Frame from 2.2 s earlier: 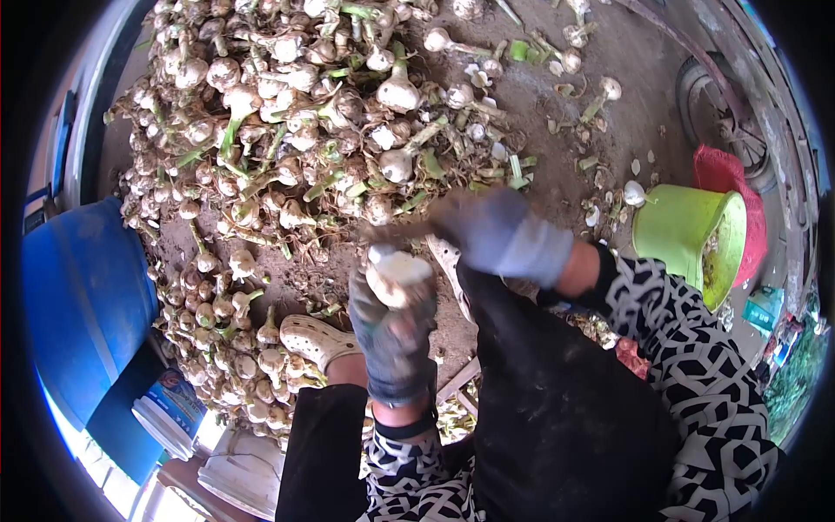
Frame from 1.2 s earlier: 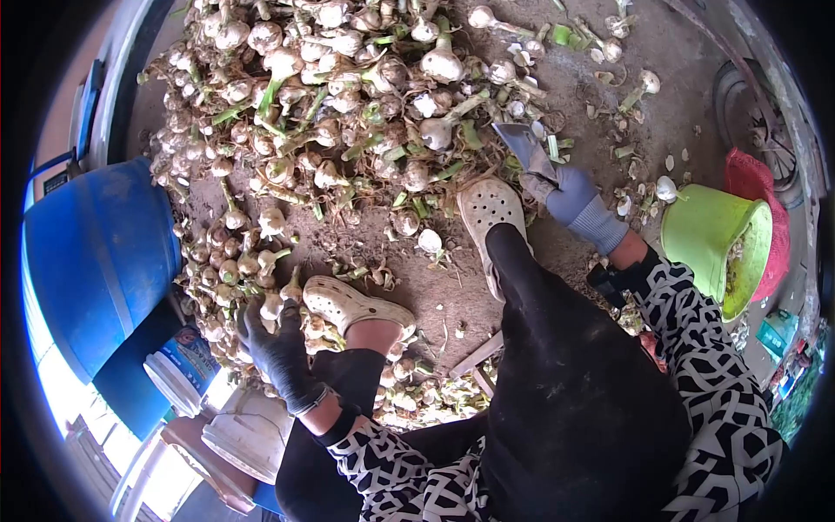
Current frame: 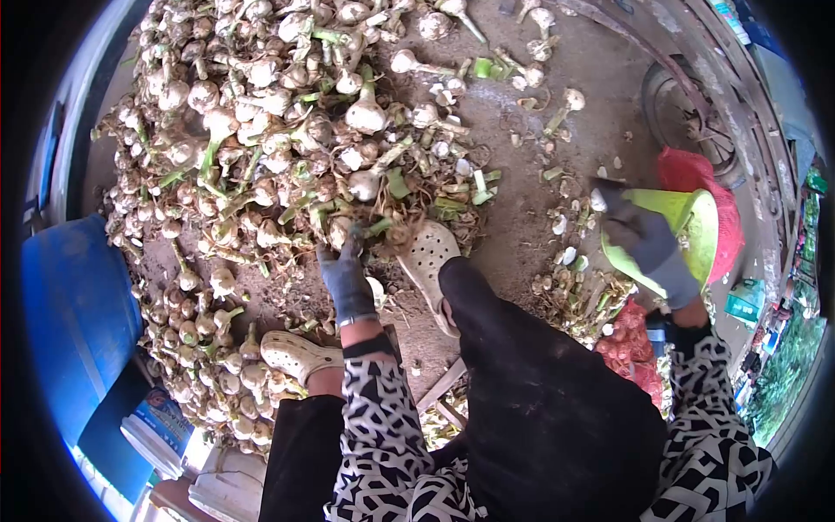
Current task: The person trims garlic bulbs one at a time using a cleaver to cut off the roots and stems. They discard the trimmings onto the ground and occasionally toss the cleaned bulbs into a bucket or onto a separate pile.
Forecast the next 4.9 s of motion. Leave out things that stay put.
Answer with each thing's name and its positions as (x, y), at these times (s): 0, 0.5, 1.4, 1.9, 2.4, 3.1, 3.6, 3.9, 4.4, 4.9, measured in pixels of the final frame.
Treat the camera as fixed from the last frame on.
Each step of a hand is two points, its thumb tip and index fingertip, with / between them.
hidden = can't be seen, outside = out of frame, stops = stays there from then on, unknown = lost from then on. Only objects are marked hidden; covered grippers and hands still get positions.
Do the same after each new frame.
steel cleaver: (611, 198) (385, 273) (442, 192) (456, 211) (416, 189) (420, 213) (394, 270) (429, 197) (484, 212) (460, 207)
dirty garlic bulb with stem: (343, 232) (351, 254) (411, 266) (422, 295) hidden hidden hidden hidden hidden hidden
white garlic bulb with long stem: (364, 185) (364, 185) (364, 185) (364, 185) (364, 185) (357, 239) (387, 259) (413, 260) (349, 306) hidden
left hand: (354, 235)/(327, 233) (392, 274)/(335, 227) (435, 295)/(383, 235) (383, 291)/(381, 263) (327, 281)/(318, 271) (379, 250)/(368, 224) (431, 296)/(375, 245) (443, 287)/(388, 233) (354, 320)/(335, 283) (396, 247)/(389, 224)
right hand: (610, 232)/(608, 219) (435, 254)/(421, 228) (451, 243)/(449, 247) (467, 228)/(465, 218) (433, 212)/(434, 205) (427, 248)/(425, 239) (435, 235)/(428, 222) (440, 245)/(434, 245) (483, 223)/(487, 215) (464, 223)/(461, 204)

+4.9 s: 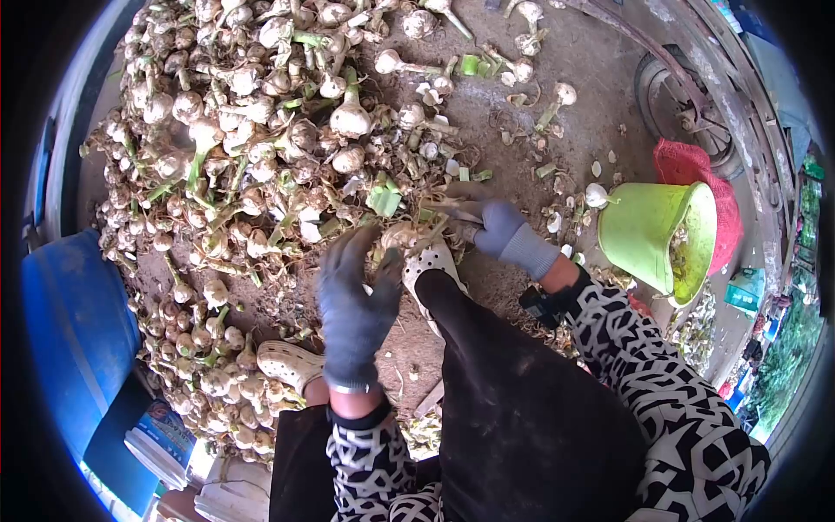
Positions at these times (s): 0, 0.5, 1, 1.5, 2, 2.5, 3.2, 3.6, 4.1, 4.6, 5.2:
steel cleaver: (450, 210) (423, 270) (430, 238) (427, 220) (446, 122) (425, 221) (433, 215) (418, 191) (368, 212) (375, 265) (383, 242)
small garlic bulb: (402, 239) (399, 243) (405, 256) (402, 278) hidden hidden hidden hidden hidden hidden hidden
small garlic bulb with stem: (411, 116) (411, 116) (411, 116) (411, 116) (411, 116) (379, 230) (401, 305) (383, 266) (211, 393) hidden hidden
round garlic bulb: (348, 159) (348, 159) (348, 159) (348, 159) (348, 159) (348, 159) (348, 159) (348, 159) (348, 159) (362, 229) (377, 280)
left hand: (383, 256)/(374, 233) (421, 277)/(404, 230) (438, 280)/(412, 255) (427, 281)/(406, 255) (213, 388)/(197, 375) (383, 246)/(364, 214) (408, 332)/(379, 261) (406, 293)/(353, 238) (213, 397)/(191, 377) (387, 256)/(364, 226) (418, 309)/(370, 256)
right hand: (454, 227)/(450, 206) (452, 251)/(447, 223) (454, 235)/(450, 219) (439, 256)/(435, 249) (443, 154)/(443, 144) (425, 261)/(419, 251) (441, 232)/(444, 222) (413, 249)/(426, 260) (403, 217)/(404, 211) (387, 262)/(375, 257) (419, 240)/(418, 226)

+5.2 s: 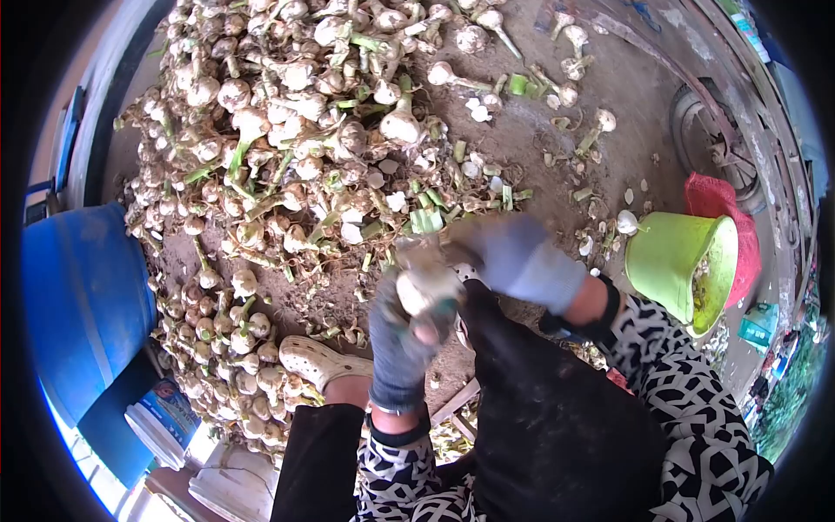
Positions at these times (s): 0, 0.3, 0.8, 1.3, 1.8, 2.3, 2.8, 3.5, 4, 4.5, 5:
steel cleaver: (431, 251) (485, 198) (491, 212) (388, 135) (429, 294) (447, 291) (487, 207) (603, 110) (447, 244) (442, 296) (482, 202)
round garlic bulb: (425, 287) (449, 269) (381, 333) hidden hidden hidden hidden hidden hidden hidden hidden
large garlic bulb with green stem: (399, 125) (399, 125) (399, 125) (389, 155) (398, 271) (423, 284) (443, 283) hidden hidden hidden hidden
small garlic bulb with green stem: (605, 120) (605, 120) (605, 120) (605, 120) (605, 120) (605, 120) (605, 120) (611, 120) (423, 225) (415, 269) (449, 279)
left hand: (470, 318)/(423, 263) (474, 291)/(428, 235) (384, 357)/(380, 307) (369, 278)/(306, 239) (443, 294)/(378, 240) (461, 307)/(413, 274) (481, 317)/(415, 247) (210, 376)/(190, 370) (443, 250)/(431, 229) (462, 298)/(418, 249) (469, 310)/(423, 253)
right hand: (466, 252)/(466, 238) (478, 251)/(472, 249) (502, 228)/(497, 219) (404, 157)/(390, 127) (461, 275)/(451, 256) (458, 285)/(450, 256) (477, 254)/(472, 261) (603, 123)/(608, 130) (465, 258)/(463, 259) (472, 276)/(461, 249) (472, 253)/(469, 255)

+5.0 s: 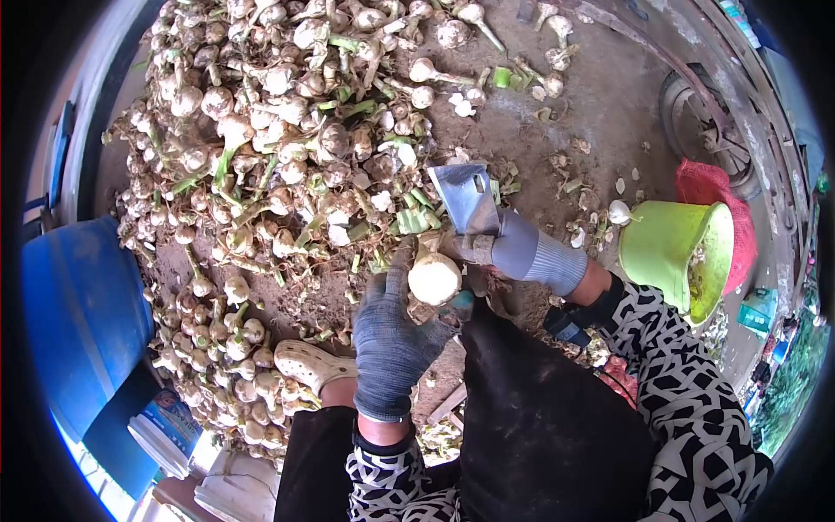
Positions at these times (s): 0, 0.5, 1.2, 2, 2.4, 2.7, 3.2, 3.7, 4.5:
steel cleaver: (465, 198) (512, 168) (658, 181) (534, 75) (448, 262) (475, 273) (457, 286) (485, 293) (493, 240)
small garlic bulb with green stem: (434, 278) (259, 359) hidden hidden hidden hidden hidden hidden hidden
garlic bulb with thin stem: (553, 86) (553, 86) (553, 86) (482, 167) (426, 234) (433, 258) (422, 270) (429, 296) (437, 295)
left hand: (456, 308)/(406, 252) (281, 360)/(270, 344) (357, 269)/(345, 250) (366, 254)/(370, 241) (436, 269)/(437, 252) (443, 291)/(439, 258) (463, 293)/(428, 251) (485, 320)/(447, 269) (468, 305)/(443, 267)
right hand: (456, 250)/(454, 253) (515, 173)/(514, 171) (655, 191)/(656, 175) (521, 101)/(529, 100) (466, 281)/(463, 280) (491, 264)/(491, 248) (475, 267)/(469, 237) (496, 283)/(494, 258) (487, 270)/(481, 263)

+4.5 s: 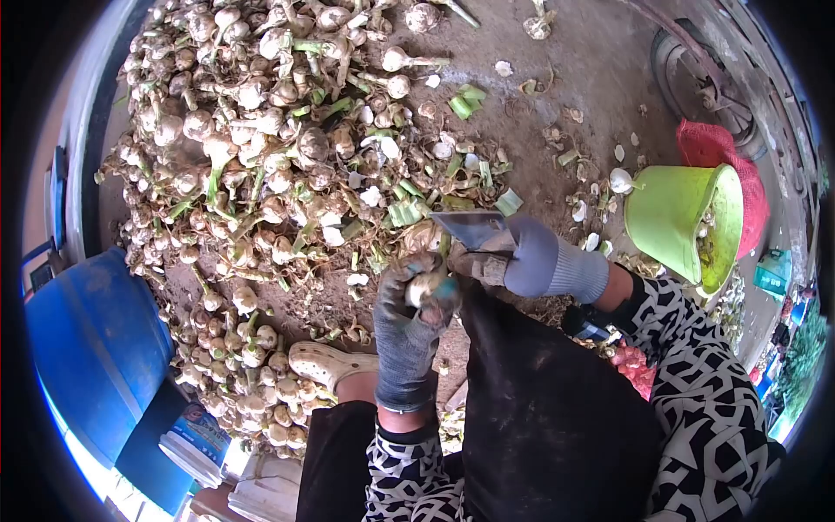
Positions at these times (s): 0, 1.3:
steel cleaver: (474, 231) (576, 143)
left hand: (450, 302)/(427, 263) (335, 362)/(311, 349)
right hand: (469, 262)/(464, 255) (564, 193)/(572, 188)

